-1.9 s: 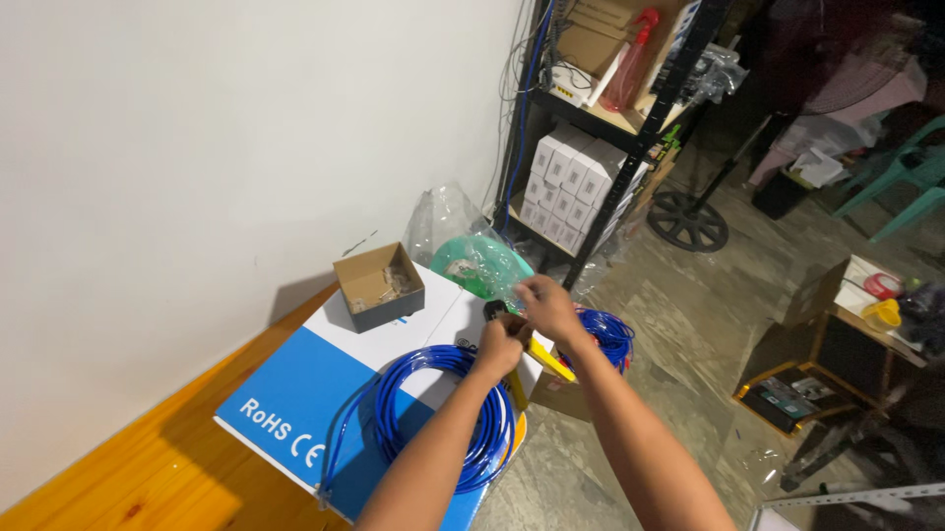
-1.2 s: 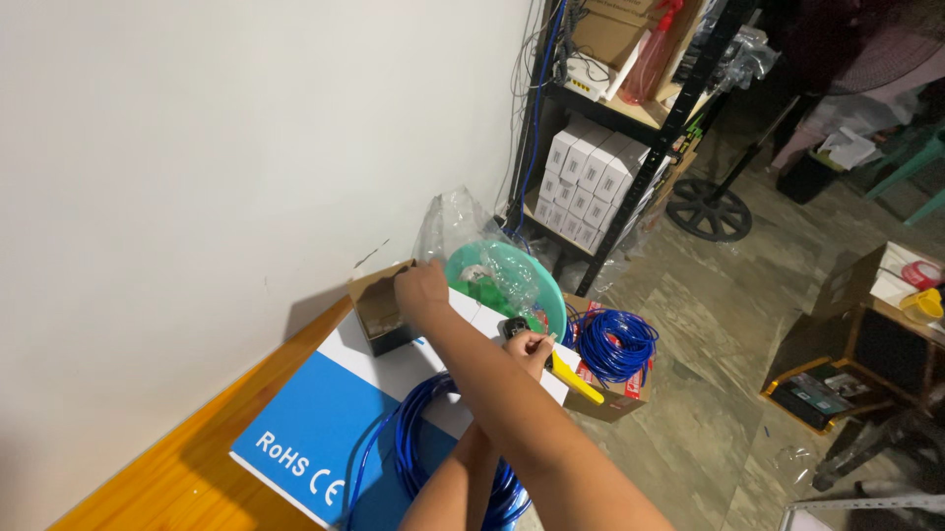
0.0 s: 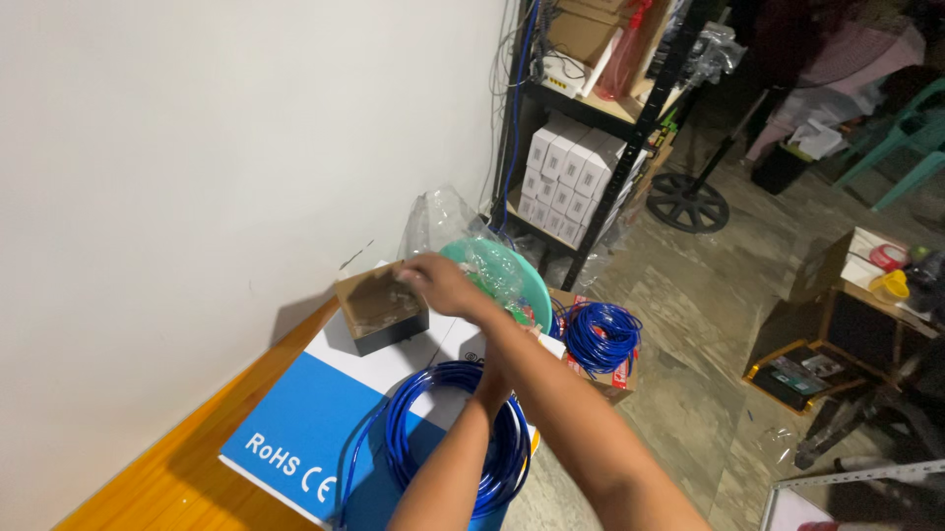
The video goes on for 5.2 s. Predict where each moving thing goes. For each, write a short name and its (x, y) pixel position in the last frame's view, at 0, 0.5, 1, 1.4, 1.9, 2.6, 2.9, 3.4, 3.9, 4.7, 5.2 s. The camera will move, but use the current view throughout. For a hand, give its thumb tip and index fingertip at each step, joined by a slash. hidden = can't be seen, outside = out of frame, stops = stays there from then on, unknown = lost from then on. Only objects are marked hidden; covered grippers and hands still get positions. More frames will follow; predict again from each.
small clear RJ45 connector: (397, 273) (554, 310) (542, 317) (556, 310) (533, 320) (553, 315) (553, 314) (555, 314) (534, 310) (524, 314) (522, 318)
right hand: (406, 277)/(401, 272) (572, 303)/(564, 303) (559, 324)/(547, 316) (566, 314)/(553, 306) (531, 320)/(531, 328) (561, 313)/(564, 306) (558, 318)/(553, 302) (556, 315)/(551, 307) (543, 310)/(534, 300) (538, 314)/(525, 303) (536, 318)/(524, 307)

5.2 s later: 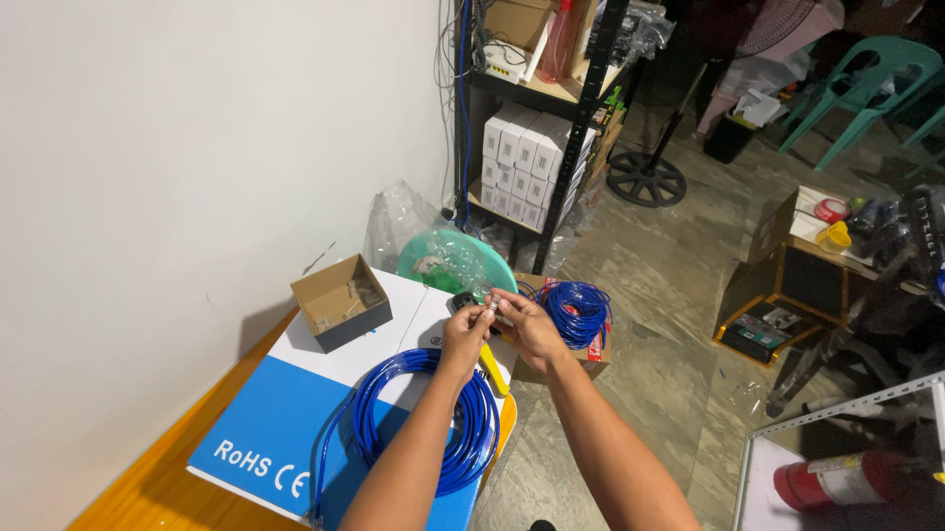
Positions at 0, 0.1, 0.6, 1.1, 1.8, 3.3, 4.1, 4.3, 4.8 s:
left hand: (492, 313)/(495, 311) (492, 312)/(495, 310) (491, 311)/(492, 311) (491, 311)/(493, 311) (491, 314)/(474, 314) stops

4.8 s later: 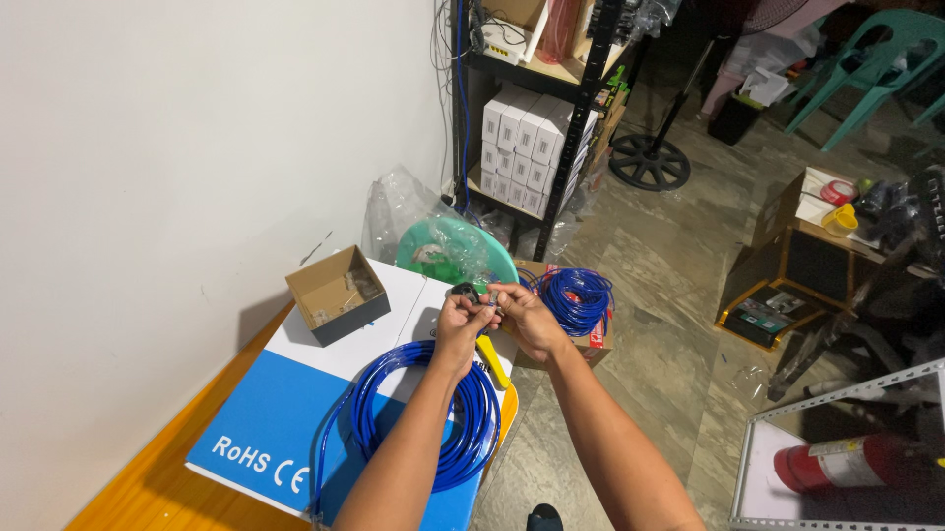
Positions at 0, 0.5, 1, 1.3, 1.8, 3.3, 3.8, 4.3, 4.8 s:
left hand: (489, 309)/(471, 303) (489, 309)/(472, 304) (485, 307)/(468, 304) (486, 309)/(467, 305) (491, 308)/(484, 298) (487, 307)/(495, 308) (486, 308)/(495, 311) (491, 316)/(497, 321) (483, 308)/(490, 310)

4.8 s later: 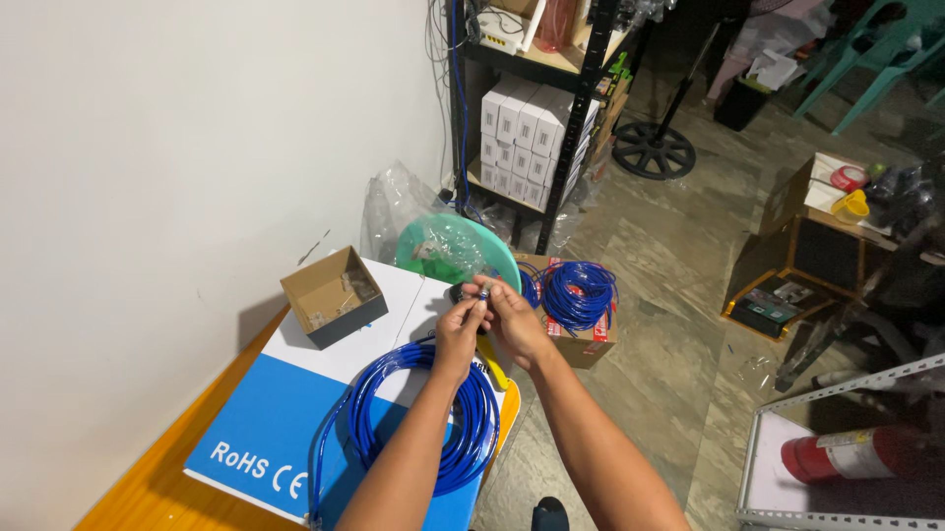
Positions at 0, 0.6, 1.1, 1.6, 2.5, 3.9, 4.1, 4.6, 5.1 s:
right hand: (496, 285)/(475, 278) (494, 289)/(479, 280) (493, 297)/(479, 286) (491, 291)/(478, 297) (501, 291)/(487, 289) (485, 297)/(475, 295) (482, 298)/(476, 294) (480, 297)/(476, 283) (485, 291)/(468, 292)

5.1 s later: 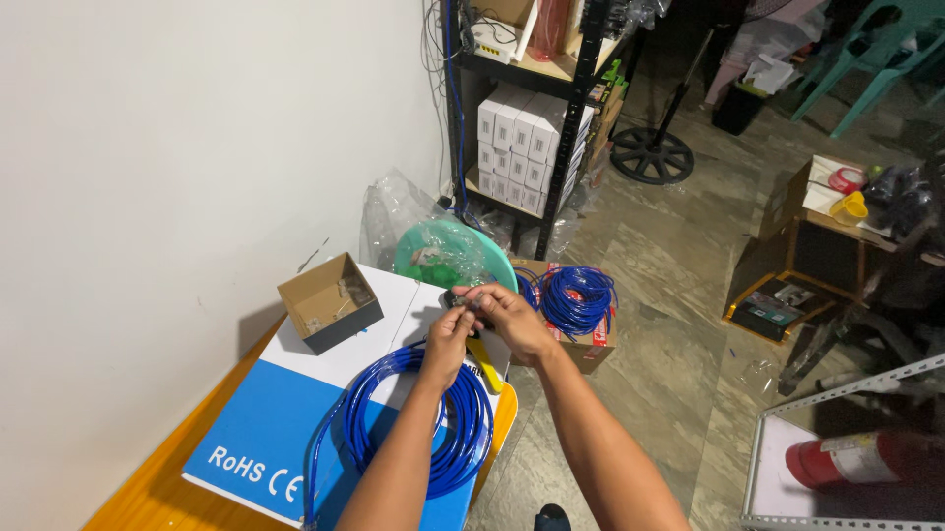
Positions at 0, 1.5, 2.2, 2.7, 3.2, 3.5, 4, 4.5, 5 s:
small clear RJ45 connector: (470, 302) (479, 313) (488, 306) (483, 305) stops
right hand: (481, 296)/(465, 297) (486, 312)/(473, 320) (501, 295)/(480, 286) (493, 301)/(474, 298) (488, 302)/(470, 303) (488, 303)/(471, 304) (488, 305)/(470, 306) (488, 305)/(470, 307) (492, 297)/(475, 296)

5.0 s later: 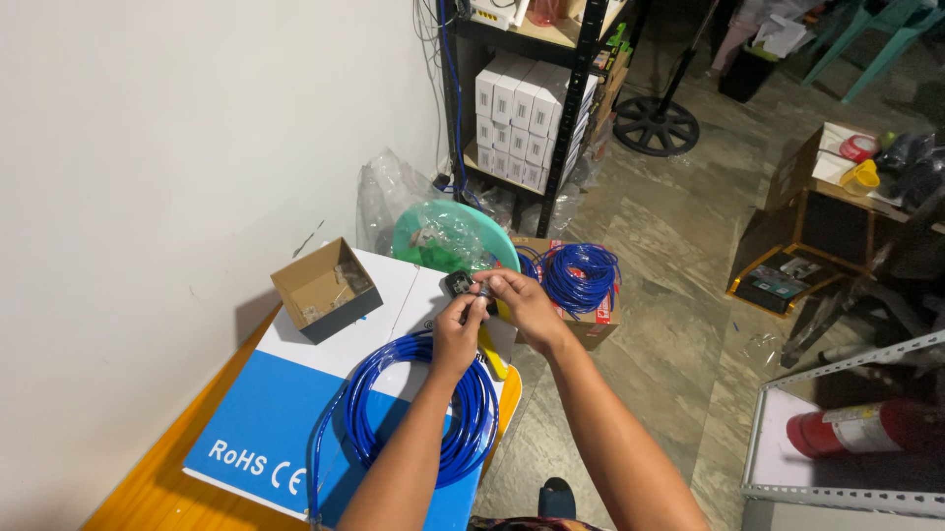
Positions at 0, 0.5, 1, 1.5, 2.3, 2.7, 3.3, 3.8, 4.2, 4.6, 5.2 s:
right hand: (494, 279)/(476, 278) (492, 278)/(471, 284) (491, 278)/(469, 285) (491, 278)/(468, 286) (495, 280)/(473, 287) (493, 281)/(473, 286) (494, 281)/(475, 286) (494, 281)/(475, 287) (494, 282)/(475, 285) (499, 280)/(483, 279) (546, 240)/(535, 237)

